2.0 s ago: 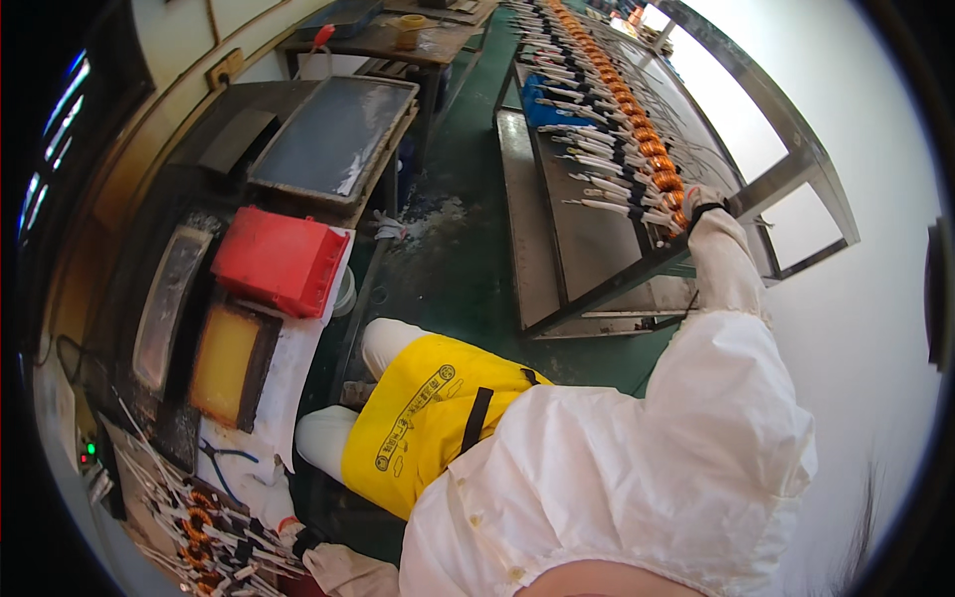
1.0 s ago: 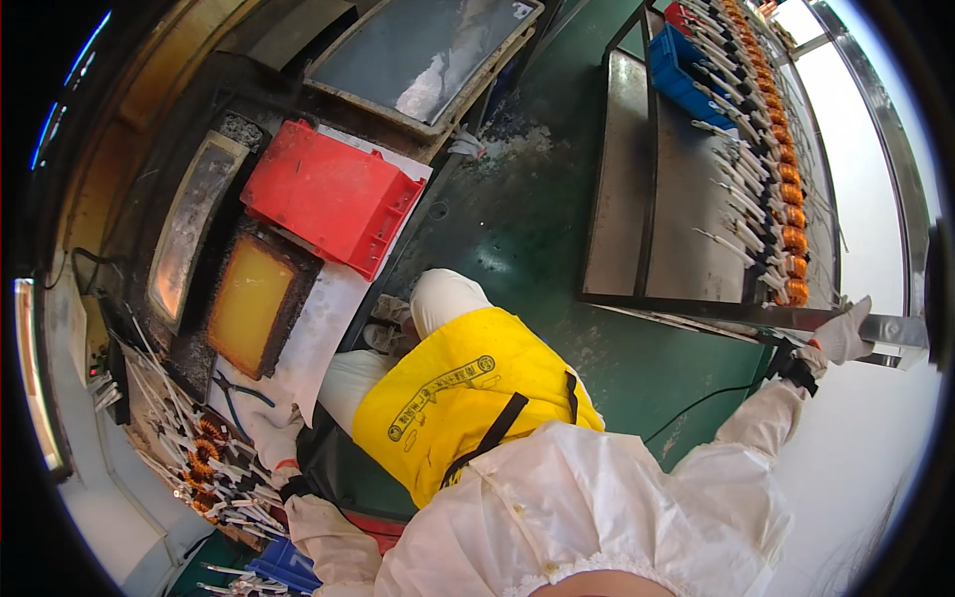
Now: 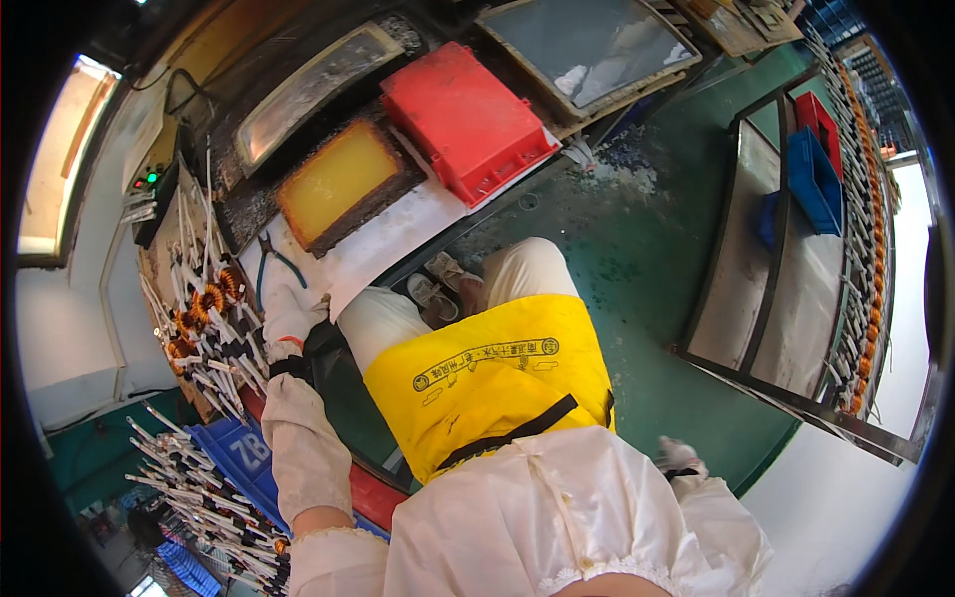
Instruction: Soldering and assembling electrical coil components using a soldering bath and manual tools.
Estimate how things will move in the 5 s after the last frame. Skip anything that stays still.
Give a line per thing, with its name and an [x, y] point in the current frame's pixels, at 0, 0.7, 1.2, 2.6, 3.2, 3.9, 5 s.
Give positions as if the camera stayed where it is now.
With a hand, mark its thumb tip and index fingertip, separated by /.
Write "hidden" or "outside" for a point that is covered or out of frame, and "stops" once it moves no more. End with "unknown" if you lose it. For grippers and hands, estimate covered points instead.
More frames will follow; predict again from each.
stainless steel shelf cart: [813, 269] [813, 269] [813, 269] [813, 269] [813, 269] [813, 269] [910, 241]
left hand: [322, 306]/[285, 296] [340, 317]/[308, 306] [349, 312]/[319, 295] [343, 293]/[341, 297] [348, 291]/[336, 281] [548, 195]/[544, 183] [704, 165]/[697, 158]
right hand: [659, 440]/[658, 445] [617, 331]/[622, 329] [602, 317]/[606, 318] [548, 300]/[555, 292] [611, 323]/[616, 327] [892, 320]/[898, 319] unknown

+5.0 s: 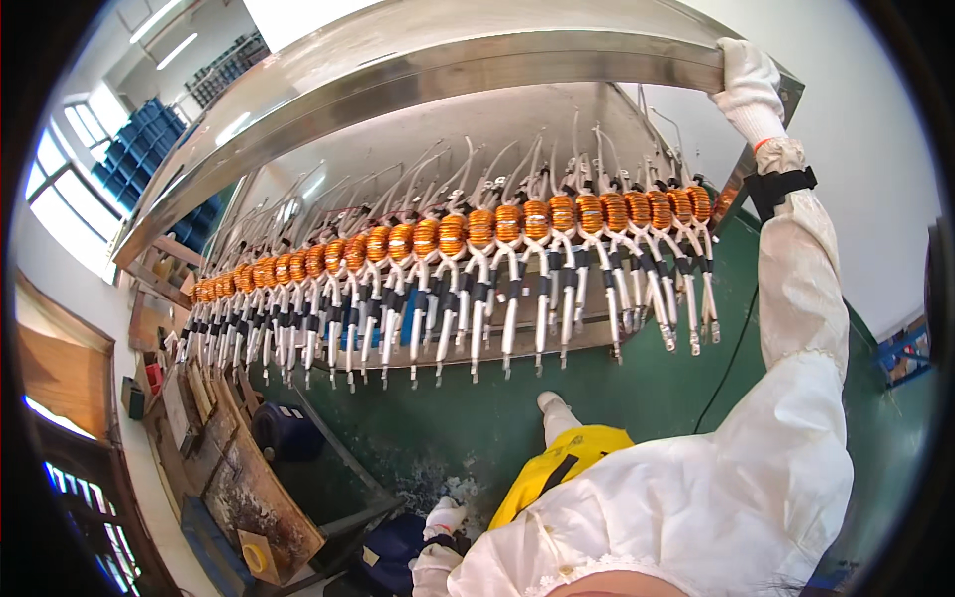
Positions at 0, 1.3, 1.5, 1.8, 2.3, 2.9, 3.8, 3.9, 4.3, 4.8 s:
stainless steel shelf cart: [455, 201] [316, 227] [323, 221] [299, 229] [313, 213] [354, 290] [367, 332] [346, 341] [328, 356] [261, 383]
left hand: [466, 509]/[456, 509] [384, 596]/[388, 596] outside [454, 586]/[467, 589] [474, 591]/[485, 592] outside [233, 439]/[225, 427] [211, 411]/[202, 399] [190, 403]/[191, 394] [205, 454]/[213, 441]
right hand: [717, 72]/[719, 36] [185, 276]/[192, 262] [168, 245]/[178, 239] [162, 292]/[165, 300] [181, 237]/[181, 247] [198, 329]/[208, 347] outside outside outside [309, 528]/[322, 527]

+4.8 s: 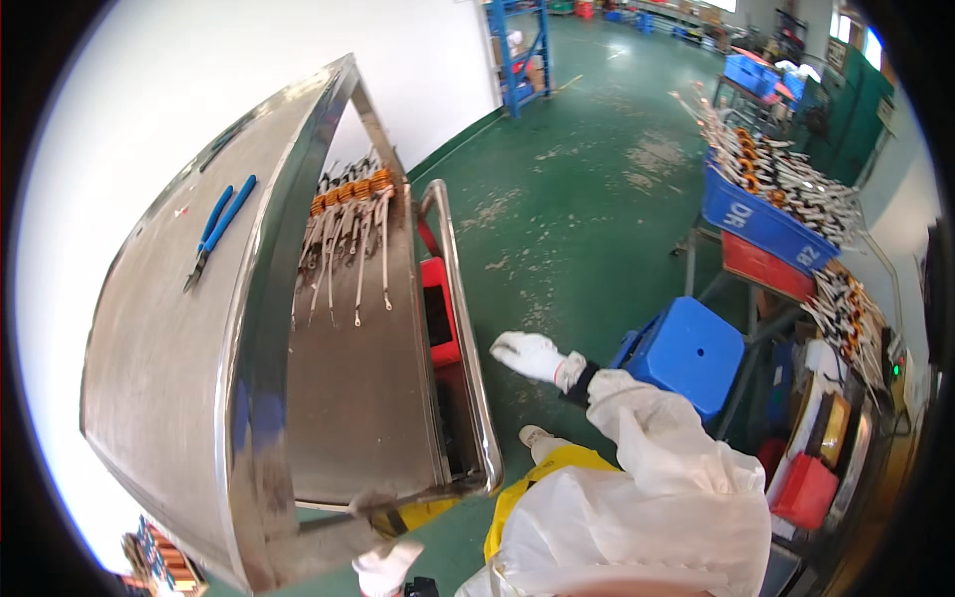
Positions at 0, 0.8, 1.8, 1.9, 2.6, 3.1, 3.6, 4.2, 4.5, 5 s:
stainless steel shelf cart: [306, 336] [301, 326] [281, 371] [281, 371] [231, 391] [226, 386] [198, 388] [183, 397] stops
left hand: [417, 541]/[390, 516] [453, 494]/[435, 485] outside outside [383, 594]/[391, 595] [201, 496]/[192, 501] [179, 451]/[178, 454] [186, 461]/[181, 468] stops
right hand: [500, 350]/[500, 346] [524, 399]/[522, 386] [410, 474]/[413, 467] [395, 478]/[397, 471] [259, 480]/[244, 466] [245, 451]/[251, 447] [209, 333]/[204, 334] [203, 334]/[202, 333] [205, 331]/[203, 329] [198, 359]/[196, 357]

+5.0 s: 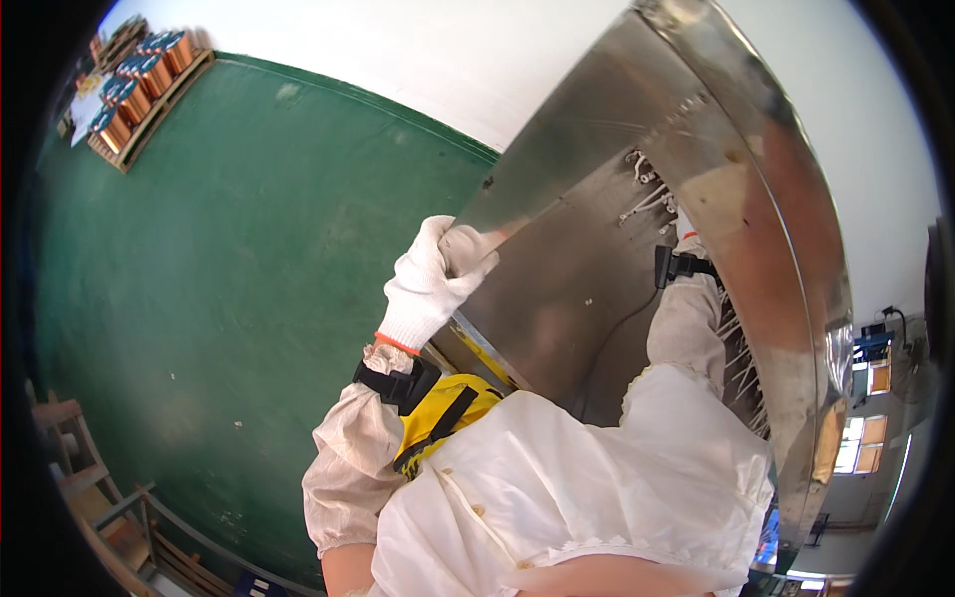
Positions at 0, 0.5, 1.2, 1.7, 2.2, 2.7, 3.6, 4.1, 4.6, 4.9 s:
stainless steel shelf cart: [642, 276] [668, 294] [676, 317] [683, 284] [683, 289] [680, 281] [656, 242] [622, 384] stops
left hand: [485, 259]/[453, 231] [492, 202]/[471, 207] [494, 211]/[483, 175] [490, 291]/[497, 252] [547, 178]/[545, 196] [561, 201]/[563, 212] [495, 196]/[493, 209] [346, 59]/[340, 61] [380, 69]/[371, 74] [413, 52]/[400, 57]
right hand: [638, 216]/[636, 203] [571, 355]/[579, 341] [562, 350]/[591, 337] [582, 353]/[584, 346] [563, 400]/[541, 355] [539, 465]/[537, 451] [465, 522]/[475, 516] [457, 213]/[450, 211] [487, 146]/[481, 152] [524, 109]/[518, 118]

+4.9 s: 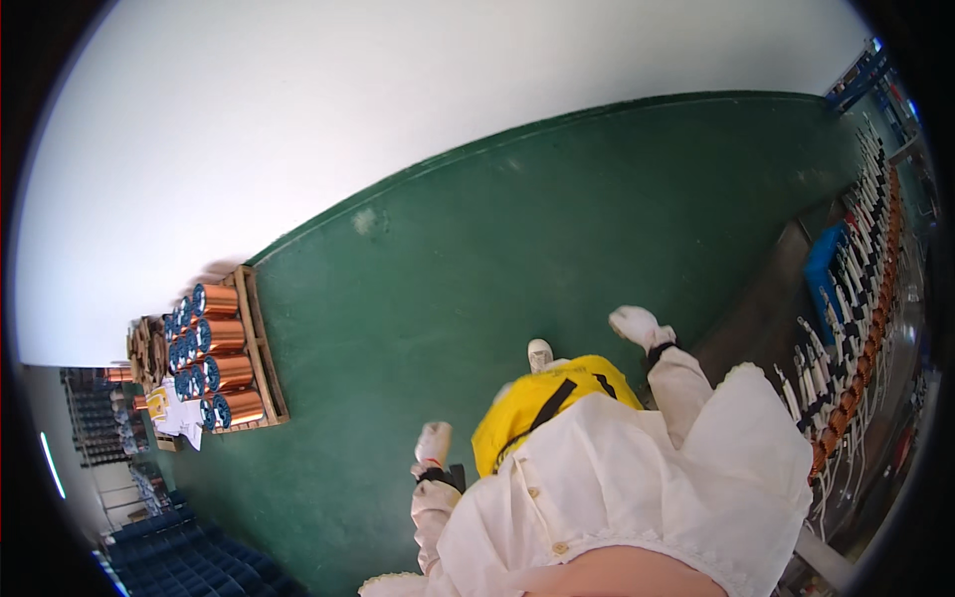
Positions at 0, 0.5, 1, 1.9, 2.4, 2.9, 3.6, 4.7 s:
left hand: [448, 425]/[443, 428] [428, 355]/[422, 367] [447, 140]/[445, 142] [568, 68]/[558, 75] [644, 53]/[633, 57] [689, 47]/[677, 49] [757, 42]/[749, 43] [846, 96]/[843, 98]
right hand: [614, 318]/[616, 324] [636, 322]/[635, 330] [644, 290]/[635, 298] [709, 153]/[702, 159] [731, 164]/[727, 165] [767, 119]/[763, 128] [793, 111]/[791, 119] [849, 139]/[844, 144]

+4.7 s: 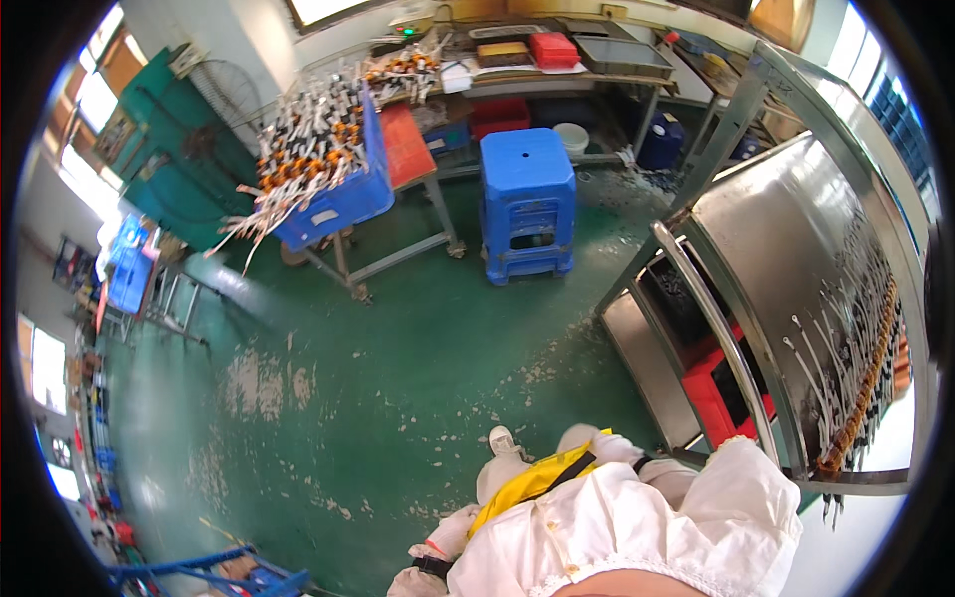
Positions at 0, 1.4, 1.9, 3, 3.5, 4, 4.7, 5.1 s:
left hand: [480, 517]/[486, 513] [423, 315]/[425, 327] [417, 302]/[397, 303] [458, 215]/[454, 224] [454, 162]/[456, 174] [397, 130]/[382, 124] [357, 152]/[351, 145] [356, 146]/[349, 138]
right hand: [588, 446]/[596, 443] [542, 284]/[546, 296] [511, 222]/[520, 230] [538, 136]/[542, 138] [552, 167]/[552, 168] [554, 173]/[553, 166] [557, 154]/[556, 155] [578, 139]/[578, 139]

